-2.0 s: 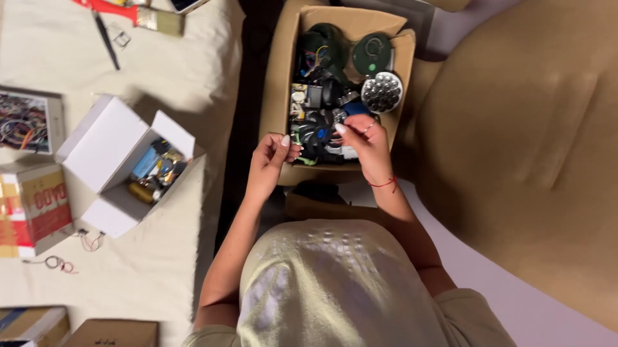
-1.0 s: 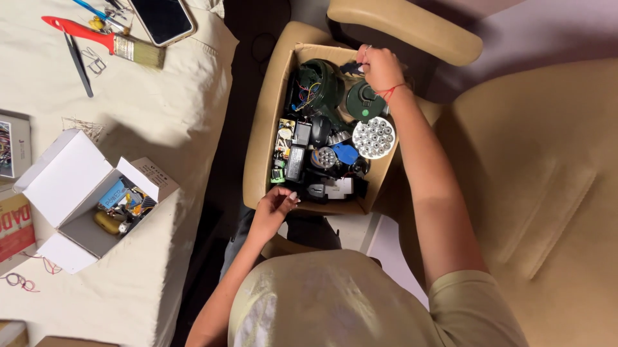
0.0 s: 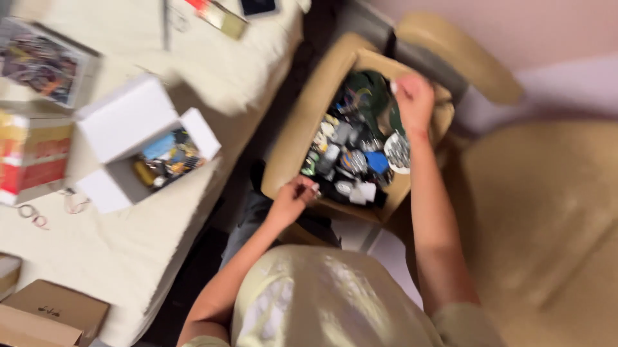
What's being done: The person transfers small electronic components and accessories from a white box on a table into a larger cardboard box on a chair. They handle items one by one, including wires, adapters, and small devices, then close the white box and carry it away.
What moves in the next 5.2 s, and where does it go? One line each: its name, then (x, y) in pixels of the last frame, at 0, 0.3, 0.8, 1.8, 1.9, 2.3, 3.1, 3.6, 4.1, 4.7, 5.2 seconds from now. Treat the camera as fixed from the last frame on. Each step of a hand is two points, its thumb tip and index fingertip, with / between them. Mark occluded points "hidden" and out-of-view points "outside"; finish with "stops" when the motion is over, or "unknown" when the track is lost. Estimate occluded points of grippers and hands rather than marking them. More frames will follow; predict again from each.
gray disc with green circuit board: hidden hidden (175, 147) (199, 140) (203, 139) (202, 140) (162, 191) (244, 203) (366, 205) (395, 152) (390, 154)
left hand: (314, 189)/(315, 188) (291, 175)/(291, 175) (205, 194)/(206, 191) (212, 147)/(209, 136) (212, 148)/(209, 139) (210, 147)/(209, 149) (164, 192)/(165, 177) (239, 196)/(239, 182) (348, 203)/(346, 189) (328, 210)/(329, 208) (341, 219)/(341, 217)
right hand: (396, 86)/(398, 79) (318, 128)/(321, 121) (217, 137)/(212, 129) (208, 148)/(208, 142) (209, 148)/(209, 144) (213, 154)/(211, 149) (189, 173)/(182, 172) (253, 200)/(254, 199) (370, 205)/(385, 176) (400, 147)/(408, 135) (394, 150)/(396, 141)

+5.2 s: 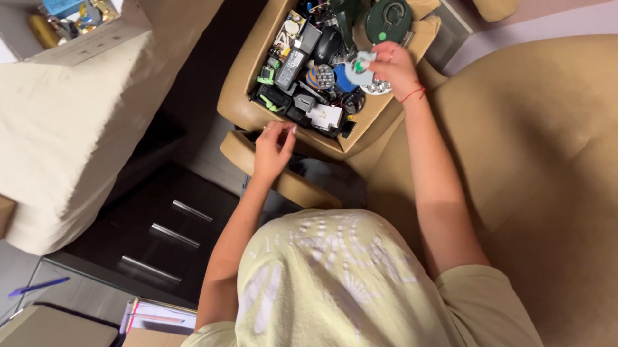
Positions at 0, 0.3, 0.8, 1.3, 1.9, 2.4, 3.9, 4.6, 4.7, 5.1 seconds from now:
gray disc with green circuit board: (361, 67) (349, 116) (367, 115) (364, 109) stops
small black component with yellow tab: hidden hidden hidden hidden hidden hidden outside outside outside (106, 11)
left hand: (294, 129)/(295, 129) (297, 130)/(296, 130) (296, 130)/(295, 130) (295, 130)/(294, 130) (290, 126)/(290, 124) (77, 37)/(73, 28) (120, 39)/(128, 36) (135, 38)/(137, 34) (129, 34)/(133, 30) (94, 24)/(89, 14)
right hand: (367, 64)/(370, 53) (350, 114)/(347, 100) (372, 108)/(374, 102) (367, 101)/(373, 95) (374, 66)/(376, 60) (208, 44)/(210, 40) outside outside (123, 1)/outside (114, 13)/(117, 2)

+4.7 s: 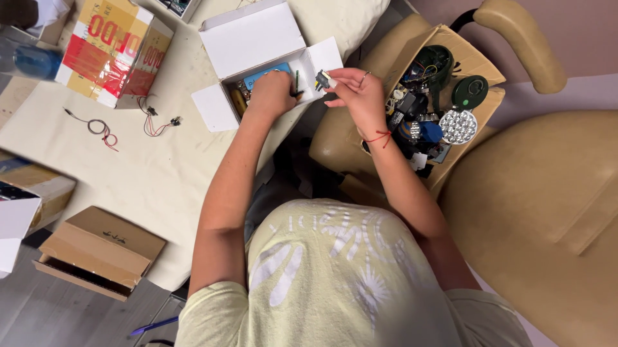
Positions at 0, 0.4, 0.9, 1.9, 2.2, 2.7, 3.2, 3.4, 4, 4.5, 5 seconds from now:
small black component with yellow tab: (323, 81) (321, 91) (313, 102) (407, 158) (437, 162) (422, 165) (420, 166) (422, 166) hidden hidden hidden
left hand: (290, 99)/(292, 95) (289, 96)/(284, 89) (303, 101)/(297, 92) (410, 159)/(405, 147) (431, 156)/(425, 150) (393, 157)/(390, 156) (383, 159)/(383, 158) (382, 158)/(383, 156) (335, 116)/(335, 108) (270, 83)/(255, 73) (264, 88)/(253, 74)
right hand: (334, 84)/(329, 74) (331, 94)/(328, 85) (327, 101)/(325, 92) (410, 162)/(410, 150) (440, 165)/(441, 154) (411, 182)/(410, 177) (406, 180)/(405, 179) (408, 179)/(406, 176) (391, 122)/(390, 119) (298, 75)/(295, 59) (286, 72)/(280, 58)

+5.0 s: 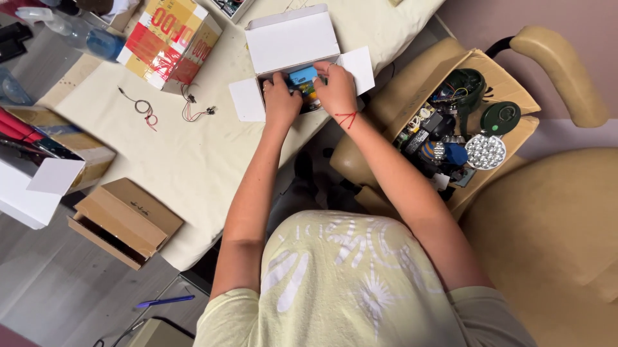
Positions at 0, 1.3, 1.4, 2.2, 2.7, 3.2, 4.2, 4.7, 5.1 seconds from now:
blue power bank: (302, 76) (387, 121) (401, 138) (446, 207) (449, 187) (456, 182) (452, 189) stops
left hand: (295, 91)/(286, 77) (368, 128)/(371, 110) (383, 142)/(389, 126) (433, 208)/(446, 191) (419, 200)/(422, 190) (412, 198)/(413, 189) (385, 179)/(385, 172) (304, 112)/(307, 105) (308, 109)/(306, 91)
right hand: (317, 78)/(313, 65) (409, 125)/(410, 114) (423, 140)/(424, 128) (439, 217)/(449, 208) (436, 192)/(445, 196) (441, 186)/(451, 191) (427, 179)/(434, 172) (362, 137)/(362, 132) (352, 136)/(351, 129)

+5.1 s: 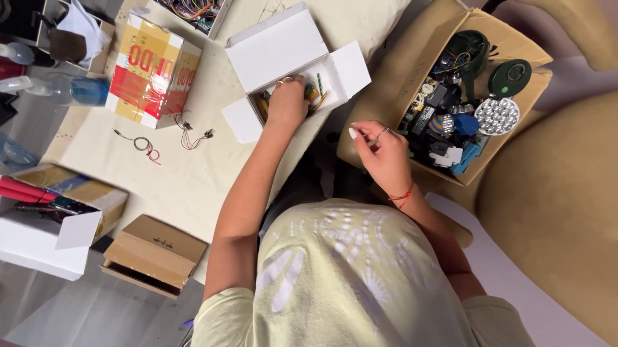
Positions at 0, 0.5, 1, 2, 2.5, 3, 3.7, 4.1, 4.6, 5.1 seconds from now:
orange and green circuit module: (308, 93) (311, 97) (306, 98) (432, 156) (451, 143) (456, 51) hidden hidden hidden hidden
white box with open flaps: (295, 93) (295, 93) (295, 93) (295, 93) (295, 93) (295, 93) (295, 93) (295, 93) (299, 99) (291, 109)
left hand: (305, 105)/(299, 87) (306, 110)/(298, 89) (307, 109)/(303, 95) (439, 163)/(429, 159) (458, 145)/(448, 143) (428, 149)/(425, 146) (391, 135)/(389, 136) (372, 136)/(370, 137) (302, 123)/(312, 142) (273, 124)/(269, 138)
right hand: (358, 134)/(355, 127) (356, 140)/(355, 130) (379, 143)/(380, 134) (437, 172)/(437, 156) (449, 157)/(452, 141) (455, 55)/(458, 55) (453, 47)/(453, 48) (447, 57)/(446, 61) (455, 62)/(454, 63) (403, 92)/(402, 85)

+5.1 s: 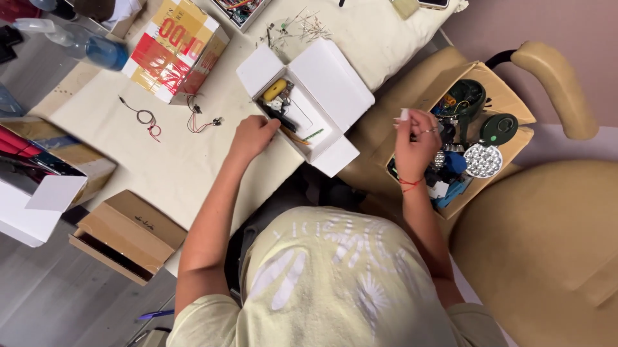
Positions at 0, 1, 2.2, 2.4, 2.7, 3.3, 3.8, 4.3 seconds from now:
small white and silver component: (276, 103) (290, 94) (383, 157) (420, 170) (456, 172) (458, 96) hidden hidden
left hand: (278, 124)/(270, 137) (271, 131)/(276, 138) (379, 158)/(377, 146) (414, 170)/(412, 160) (444, 173)/(443, 165) (451, 98)/(453, 95) (438, 90)/(436, 91) (442, 88)/(441, 89)
right hand: (408, 118)/(408, 112) (291, 99)/(296, 93) (387, 162)/(388, 154) (425, 175)/(425, 167) (466, 187)/(465, 181) (471, 193)/(465, 187) stops

